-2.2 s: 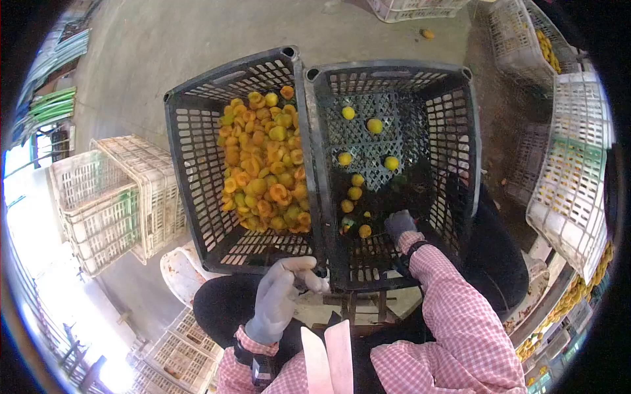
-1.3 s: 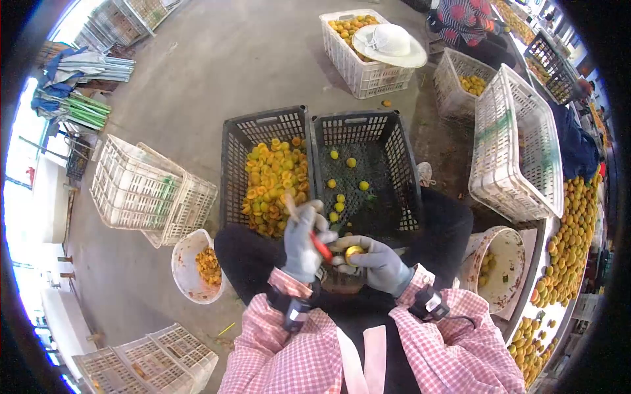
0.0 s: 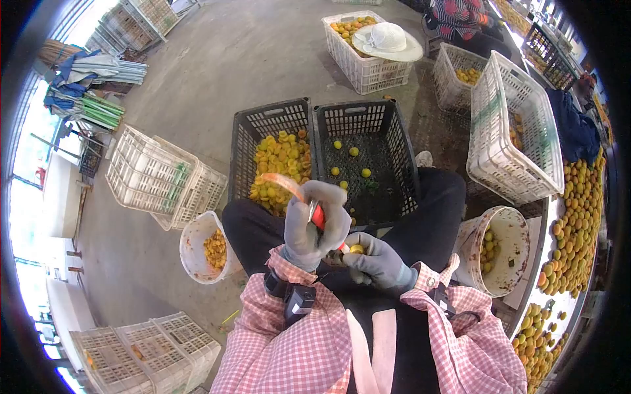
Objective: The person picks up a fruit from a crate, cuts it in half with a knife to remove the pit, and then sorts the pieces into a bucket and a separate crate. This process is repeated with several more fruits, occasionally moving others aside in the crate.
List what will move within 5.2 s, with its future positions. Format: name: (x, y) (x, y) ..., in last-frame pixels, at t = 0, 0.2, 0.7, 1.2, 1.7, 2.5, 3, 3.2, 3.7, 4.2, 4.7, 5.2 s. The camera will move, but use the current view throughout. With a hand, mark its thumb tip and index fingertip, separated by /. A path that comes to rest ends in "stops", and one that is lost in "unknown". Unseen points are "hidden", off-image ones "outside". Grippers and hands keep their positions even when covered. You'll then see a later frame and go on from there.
red-handled curved knife: (310, 206) (303, 202) (303, 227) (302, 217) (299, 229) (292, 217) (295, 198) (275, 191) (261, 192) (285, 181) (224, 190) (172, 246)
yellow plum half: (355, 250) (353, 251) (350, 257) (352, 256) (353, 258) (351, 259) (356, 248) (361, 228) (309, 191) hidden hidden hidden
left hand: (292, 203)/(337, 197) (278, 199)/(327, 181) (278, 230)/(334, 235) (296, 215)/(334, 189) (325, 233)/(346, 228) (298, 216)/(326, 228) (297, 188)/(327, 192) (265, 177)/(291, 180) (273, 183)/(284, 194) (292, 174)/(291, 173) (226, 180)/(240, 183) (173, 246)/(188, 248)
right hand: (347, 259)/(339, 249) (342, 258)/(337, 245) (343, 268)/(333, 253) (345, 265)/(337, 249) (352, 268)/(337, 253) (339, 276)/(343, 241) (338, 262)/(342, 234) (368, 209)/(347, 222) (311, 173)/(303, 177) (299, 174)/(295, 170) (286, 172)/(280, 171) (188, 207)/(186, 212)

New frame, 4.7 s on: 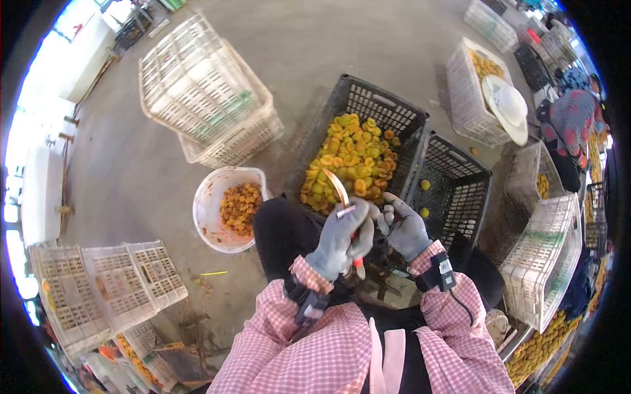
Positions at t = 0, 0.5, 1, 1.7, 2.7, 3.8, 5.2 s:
red-handled curved knife: (347, 212) (255, 288) (372, 199) (397, 178) (418, 191) (438, 251) (472, 314)
handful of yellow plums: hidden hidden (447, 203) (420, 195) (482, 198) (543, 374) hidden
yellow plum: hidden hidden hidden hidden (444, 211) (489, 354) (488, 328)
left hand: (359, 204)/(374, 217) (265, 298)/(290, 305) (377, 191)/(391, 201) (402, 182)/(406, 191) (425, 193)/(427, 203) (450, 237)/(447, 245) (470, 324)/(465, 316)
right hand: (397, 203)/(388, 196) (261, 187)/(250, 184) (450, 236)/(444, 234) (396, 220)/(396, 213) (457, 208)/(443, 199) (498, 358)/(499, 349) (497, 327)/(489, 318)

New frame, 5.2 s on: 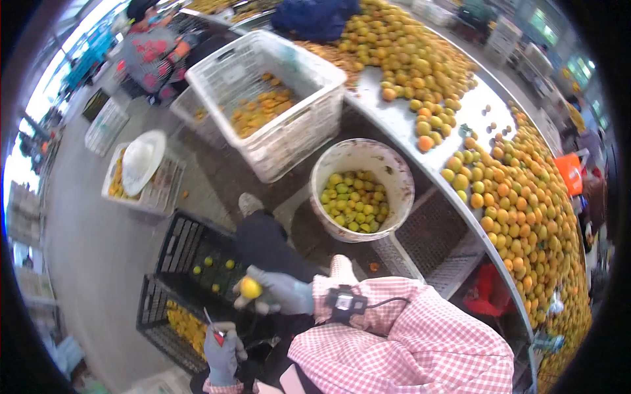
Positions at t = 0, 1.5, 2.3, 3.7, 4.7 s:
red-handled curved knife: (216, 333) (223, 356) (235, 356) hidden (207, 370)
yellow plum: (250, 288) (224, 347) (230, 342) hidden (190, 364)
left hand: (233, 329)/(230, 328) (228, 361)/(211, 351) (243, 361)/(247, 355) (230, 383)/(219, 382) (212, 366)/(194, 364)
right hand: (251, 273)/(237, 290) (230, 361)/(209, 343) (225, 345)/(224, 343) outside (187, 376)/(180, 366)

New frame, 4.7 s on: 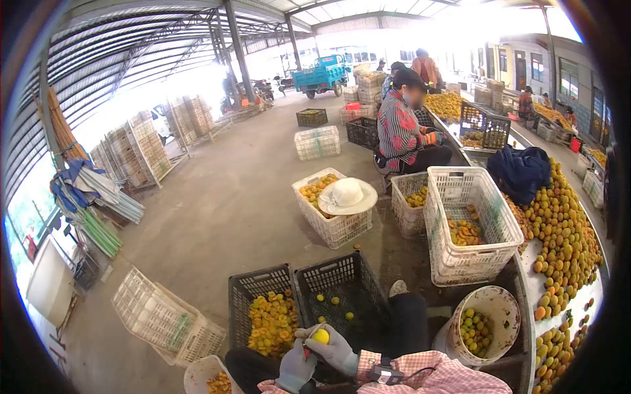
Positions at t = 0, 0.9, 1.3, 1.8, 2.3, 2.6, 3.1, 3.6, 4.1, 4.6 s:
red-handled curved knife: (307, 352) (297, 340) (308, 347) (323, 355) (323, 364) (324, 367) (324, 348) (305, 347) (323, 325) hidden
yellow plum: (320, 337) (345, 314) (346, 335) (341, 340) (337, 351) (337, 354) (337, 336) (346, 332) (354, 338) (351, 340)
left hand: (316, 353)/(303, 340) (308, 349)/(303, 342) (319, 352)/(316, 345) (327, 358)/(323, 346) (323, 367)/(319, 353) (325, 371)/(319, 359) (326, 354)/(320, 343) (318, 350)/(314, 343) (335, 326)/(322, 318) (359, 348)/(344, 326)
right hand: (307, 341)/(306, 332) (333, 318)/(337, 304) (340, 346)/(340, 327) (340, 350)/(333, 332) (338, 357)/(327, 345) (336, 364)/(325, 346) (344, 334)/(328, 326) (357, 320)/(340, 320) (356, 324)/(347, 334) (351, 329)/(341, 331)

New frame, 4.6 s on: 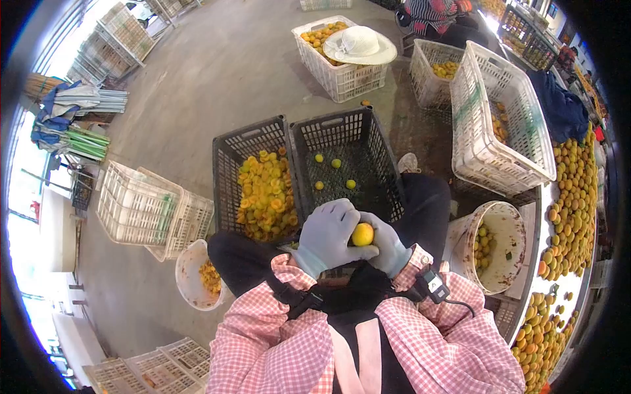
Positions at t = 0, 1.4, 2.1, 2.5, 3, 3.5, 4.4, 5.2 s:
yellow plum: (362, 234) (364, 250) (357, 228) (354, 249) (353, 243) (358, 225) hidden hidden
left hand: (372, 252)/(356, 215) (383, 262)/(350, 236) (375, 238)/(348, 232) (376, 268)/(347, 232) (370, 248)/(341, 237) (327, 211)/(345, 226) (259, 199)/(276, 202) (280, 190)/(289, 192)
right hand: (362, 216)/(348, 216) (358, 213)/(340, 226) (368, 199)/(358, 215) (339, 234)/(331, 220) (363, 206)/(347, 223) (364, 189)/(351, 213) (349, 204)/(350, 205) (336, 199)/(339, 201)

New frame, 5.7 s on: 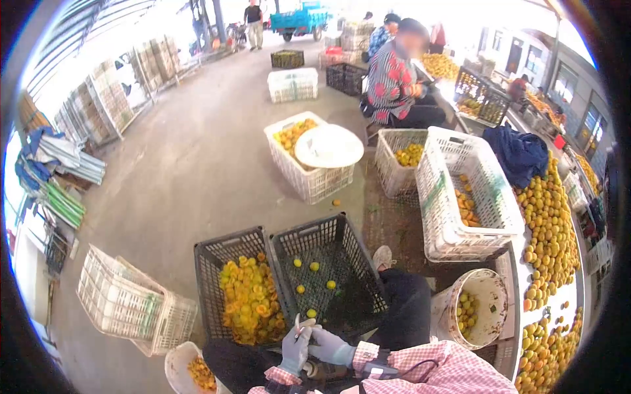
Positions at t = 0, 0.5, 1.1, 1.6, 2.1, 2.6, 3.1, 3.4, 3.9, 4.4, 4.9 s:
red-handled curved knife: (298, 329) (298, 337) (271, 357) (279, 361) (270, 368) (262, 372) (260, 379) (260, 392) (276, 393) outside outside
yellow plum: hidden (331, 372) (327, 377) (332, 371) (329, 379) (329, 380) (330, 382) (331, 384) (332, 386) (333, 389) (333, 392)
left hand: (308, 328)/(310, 320) (301, 327)/(314, 317) (274, 342)/(290, 331) (289, 359)/(303, 330) (287, 370)/(306, 363) (280, 372)/(298, 359) (265, 375)/(289, 376) (266, 391)/outside outside outside/(313, 382) outside/(305, 388)
right hand: (305, 345)/(304, 335) (325, 362)/(311, 367) (332, 378)/(315, 369) (328, 381)/(317, 368) (325, 387)/(315, 374) (324, 390)/(314, 377) (333, 388)/(315, 374) (333, 391)/(315, 379) outside/(318, 381) outside/(320, 382) outside/(317, 391)

